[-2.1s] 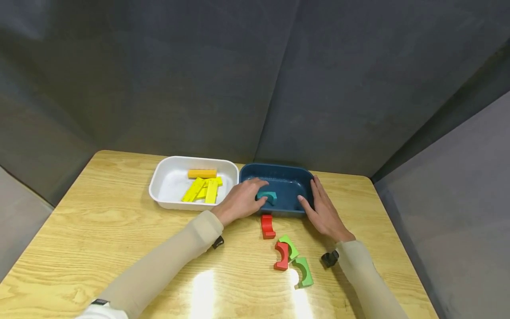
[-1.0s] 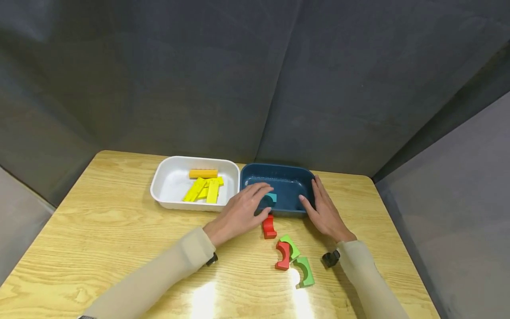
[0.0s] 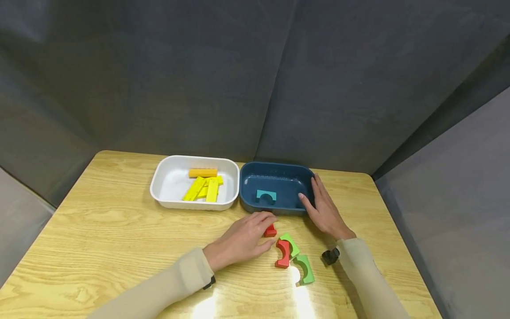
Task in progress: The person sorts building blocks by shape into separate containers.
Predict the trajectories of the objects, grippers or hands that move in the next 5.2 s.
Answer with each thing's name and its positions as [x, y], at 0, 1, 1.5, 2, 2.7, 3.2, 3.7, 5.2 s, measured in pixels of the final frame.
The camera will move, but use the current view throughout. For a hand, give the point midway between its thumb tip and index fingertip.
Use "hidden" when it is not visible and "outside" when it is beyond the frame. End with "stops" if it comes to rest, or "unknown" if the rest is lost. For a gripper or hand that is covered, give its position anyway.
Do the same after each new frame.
red arch block: [269, 229] [270, 229] [270, 231] [271, 232] [268, 221] [269, 205] [271, 193] [254, 178]
left hand: [283, 228] [279, 236] [278, 237] [278, 237] [276, 228] [277, 214] [277, 202] [261, 184]

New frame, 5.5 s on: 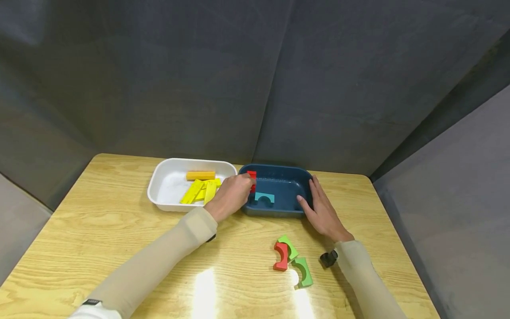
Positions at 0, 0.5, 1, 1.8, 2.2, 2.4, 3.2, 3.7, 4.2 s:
left hand: [259, 185] [263, 187] [268, 192] [279, 216] [296, 245] [303, 253] [318, 271] [314, 274] [312, 276]

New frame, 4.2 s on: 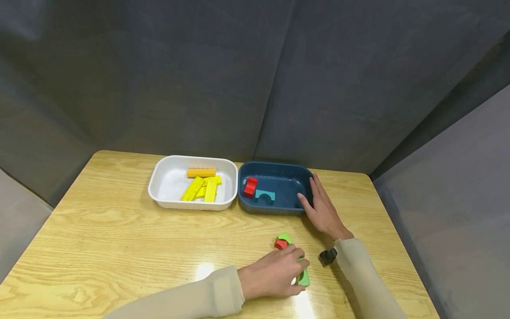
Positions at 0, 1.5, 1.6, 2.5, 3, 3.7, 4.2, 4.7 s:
green arch block: [304, 273] [289, 265] [286, 262] [279, 220] [279, 196] [284, 185] stops
left hand: [311, 274] [299, 265] [296, 261] [289, 219] [289, 193] [293, 183] stops

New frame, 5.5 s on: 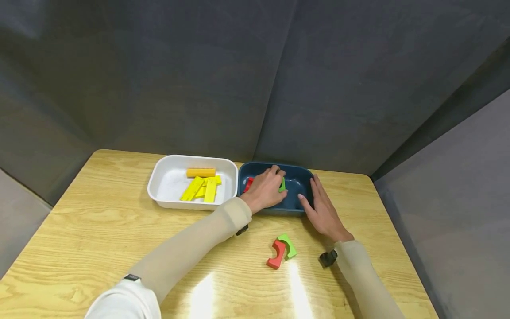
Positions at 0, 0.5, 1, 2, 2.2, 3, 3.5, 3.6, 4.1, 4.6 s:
coral red arch block: [278, 254] [278, 254] [278, 254] [278, 254] [279, 255] [278, 257] [278, 258] [278, 258] [276, 262] [275, 265]
left hand: [292, 181] [291, 183] [291, 198] [292, 243] [291, 250] [290, 251] [289, 252] [289, 252] [287, 257] [286, 260]

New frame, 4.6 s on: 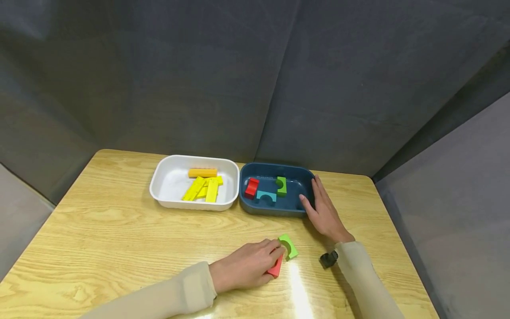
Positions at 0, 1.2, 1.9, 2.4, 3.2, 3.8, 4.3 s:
coral red arch block: [276, 265] [270, 262] [270, 243] [274, 216] [279, 186] [278, 179] [276, 179]
left hand: [287, 260] [280, 258] [280, 239] [283, 213] [287, 185] [286, 177] [283, 177]

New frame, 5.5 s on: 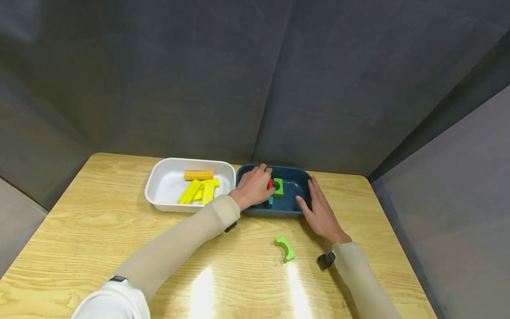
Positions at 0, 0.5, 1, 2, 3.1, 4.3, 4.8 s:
lime green arch block: [286, 246] [286, 246] [286, 246] [286, 246] [288, 249] [280, 251] [270, 244]
left hand: [280, 180] [282, 184] [284, 198] [289, 238] [297, 249] [286, 250] [278, 240]

